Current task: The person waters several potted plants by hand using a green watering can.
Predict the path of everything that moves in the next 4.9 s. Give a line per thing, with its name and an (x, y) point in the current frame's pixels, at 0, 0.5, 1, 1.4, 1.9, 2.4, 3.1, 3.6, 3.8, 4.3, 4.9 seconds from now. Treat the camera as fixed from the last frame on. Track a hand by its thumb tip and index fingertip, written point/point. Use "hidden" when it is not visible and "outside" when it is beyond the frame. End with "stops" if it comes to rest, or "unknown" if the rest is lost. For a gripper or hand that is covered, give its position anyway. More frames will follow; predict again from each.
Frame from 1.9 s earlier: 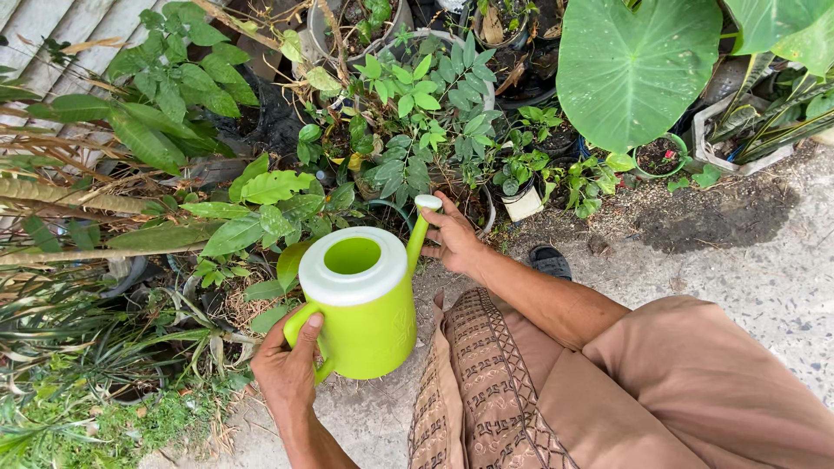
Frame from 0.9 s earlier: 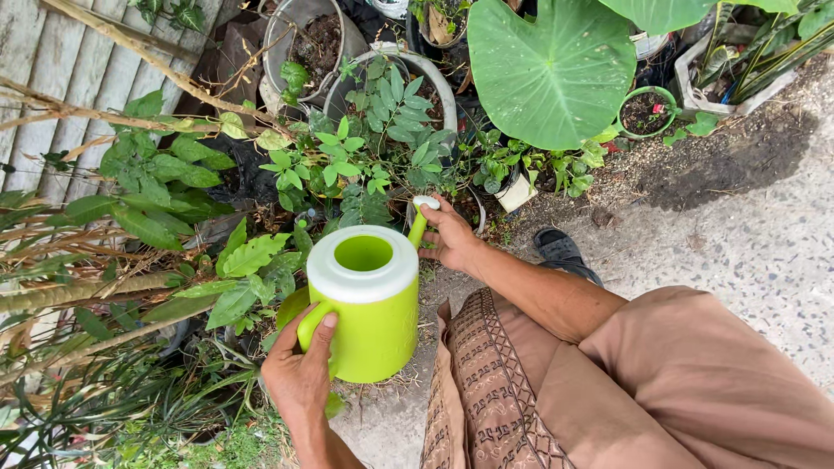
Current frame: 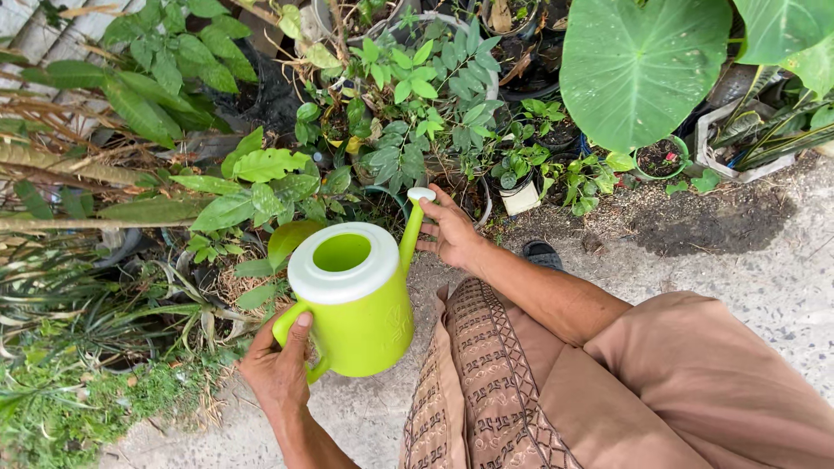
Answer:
green watering can with white top: (353, 302) (362, 281) (386, 244) (372, 248) (342, 290) (348, 281) (380, 237) (356, 248) (345, 262) (325, 291) (351, 253)
left hand: (304, 316)/(293, 305) (320, 291)/(305, 276) (358, 239)/(341, 222) (333, 247)/(316, 231) (297, 297)/(285, 287) (301, 293)/(290, 280) (351, 224)/(337, 208) (317, 241)/(302, 228) (298, 260)/(284, 250) (272, 302)/(259, 291) (309, 246)/(296, 233)
right hand: (422, 200)/(431, 187) (436, 185)/(439, 176) (468, 167)/(476, 162) (455, 168)/(463, 159) (411, 194)/(420, 183) (422, 186)/(430, 173) (459, 160)/(468, 154) (438, 162)/(448, 154) (421, 170)/(431, 160) (397, 192)/(409, 176) (431, 166)/(438, 159)

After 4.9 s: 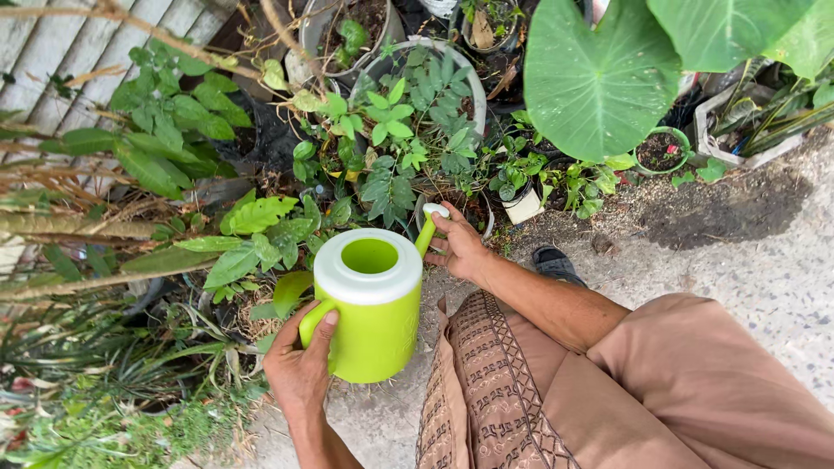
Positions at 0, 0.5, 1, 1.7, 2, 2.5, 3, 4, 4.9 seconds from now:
green watering can with white top: (369, 309) (382, 287) (346, 311) (348, 325) (373, 295) (396, 272) (376, 276) (407, 247) (406, 241)
left hand: (330, 315)/(317, 302) (352, 286)/(333, 271) (302, 323)/(289, 312) (301, 339)/(288, 327) (337, 300)/(322, 286) (369, 274)/(352, 256) (332, 285)/(320, 270) (378, 240)/(362, 221) (365, 235)/(356, 219)
right hand: (435, 213)/(441, 203) (452, 201)/(463, 193) (411, 213)/(420, 201) (411, 222)/(419, 208) (445, 206)/(451, 194) (476, 188)/(484, 179) (456, 184)/(466, 169) (491, 167)/(502, 158) (498, 162)/(507, 151)

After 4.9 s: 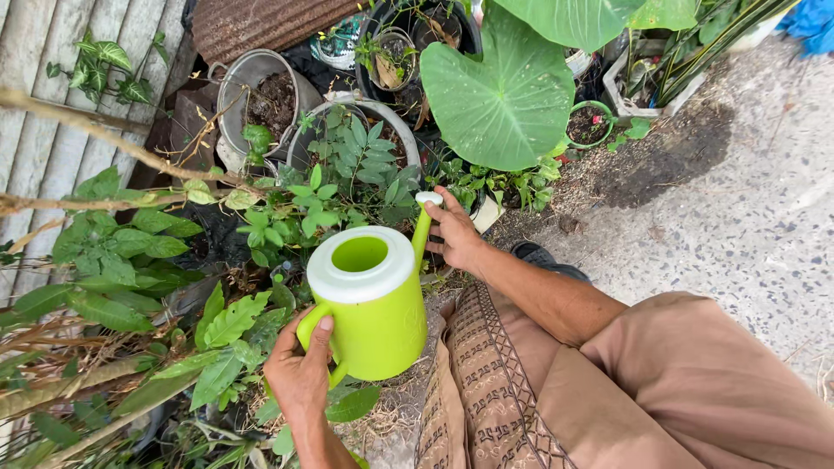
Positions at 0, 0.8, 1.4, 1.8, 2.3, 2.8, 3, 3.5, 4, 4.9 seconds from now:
green watering can with white top: (369, 306) (375, 316) (402, 306) (397, 306) (387, 300) (385, 299) (389, 297) (396, 292) (391, 290) (385, 310)
left hand: (325, 320)/(313, 307) (331, 328)/(321, 314) (374, 308)/(360, 296) (368, 310)/(353, 296) (347, 316)/(339, 303) (343, 313)/(333, 301) (350, 306)/(342, 292) (366, 291)/(355, 277) (354, 298)/(342, 284) (344, 327)/(333, 315)
right hand: (427, 204)/(434, 189) (441, 220)/(451, 205) (451, 207)/(462, 195) (447, 204)/(456, 193) (449, 201)/(460, 186) (450, 205)/(462, 190) (455, 205)/(463, 192) (459, 205)/(470, 196) (459, 199)/(470, 186) (448, 210)/(460, 193)

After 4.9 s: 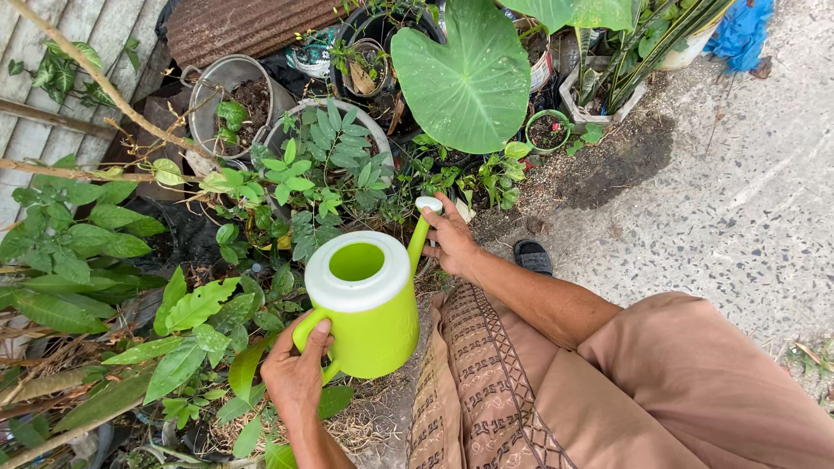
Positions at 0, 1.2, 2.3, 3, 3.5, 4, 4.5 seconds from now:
green watering can with white top: (364, 307) (370, 295) (376, 301) (379, 286) (356, 300) (369, 301) (418, 261)
left hand: (321, 323)/(311, 311) (332, 304)/(322, 289) (342, 302)/(330, 289) (347, 288)/(333, 274) (315, 318)/(301, 305) (328, 320)/(317, 306) (392, 263)/(379, 247)
right hand: (425, 210)/(437, 195) (431, 202)/(442, 187) (439, 213)/(450, 203) (445, 198)/(455, 188) (421, 204)/(435, 187) (436, 206)/(451, 189) (492, 176)/(501, 165)

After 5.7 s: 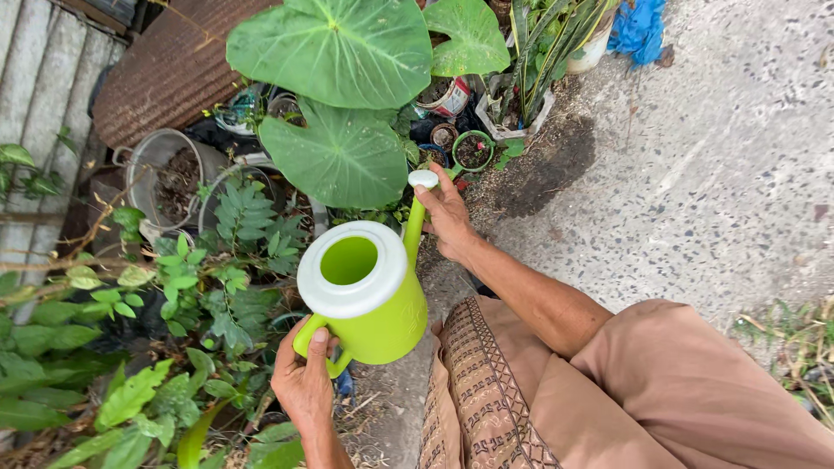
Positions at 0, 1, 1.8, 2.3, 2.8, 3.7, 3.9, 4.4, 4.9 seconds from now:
green watering can with white top: (364, 296) (377, 323) (352, 312) (329, 301) (343, 306) (333, 288) (328, 274) (327, 267) (327, 251)
left hand: (321, 331)/(309, 319) (344, 332)/(328, 323) (314, 323)/(300, 313) (283, 325)/(271, 314) (306, 310)/(292, 298) (288, 301)/(277, 288) (282, 291)/(272, 280) (279, 274)/(269, 262) (288, 253)/(275, 238)
right hand: (419, 191)/(432, 166) (413, 220)/(422, 205) (391, 209)/(400, 196) (383, 199)/(397, 179) (383, 207)/(395, 194) (393, 193)/(403, 179) (395, 182)/(408, 166) (393, 174)/(406, 161) (396, 162)/(411, 151)

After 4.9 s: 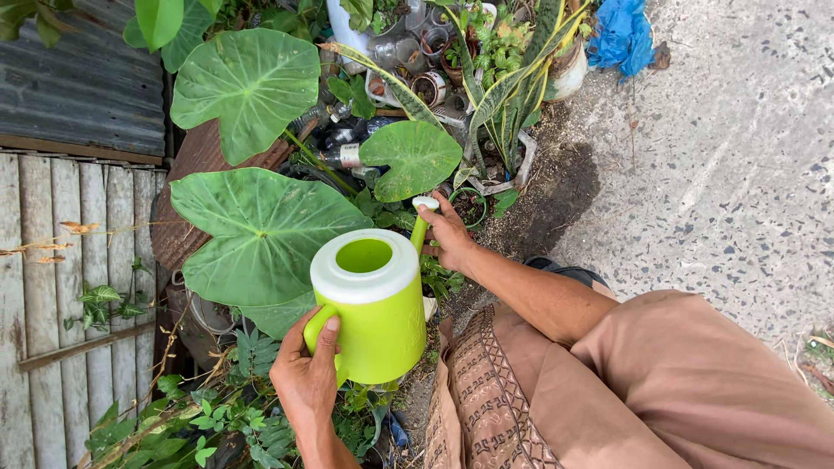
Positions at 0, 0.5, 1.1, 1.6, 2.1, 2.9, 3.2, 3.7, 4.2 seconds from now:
green watering can with white top: (370, 309) (374, 309) (383, 324) (375, 318) (367, 315) (390, 319) (392, 320) (387, 311) (376, 306)
left hand: (333, 321)/(319, 308) (333, 334)/(323, 323) (347, 351)/(335, 340) (338, 330)/(322, 319) (334, 330)/(316, 317) (352, 347)/(339, 336) (355, 348)/(340, 339) (349, 321)/(333, 310) (338, 317)/(321, 304)

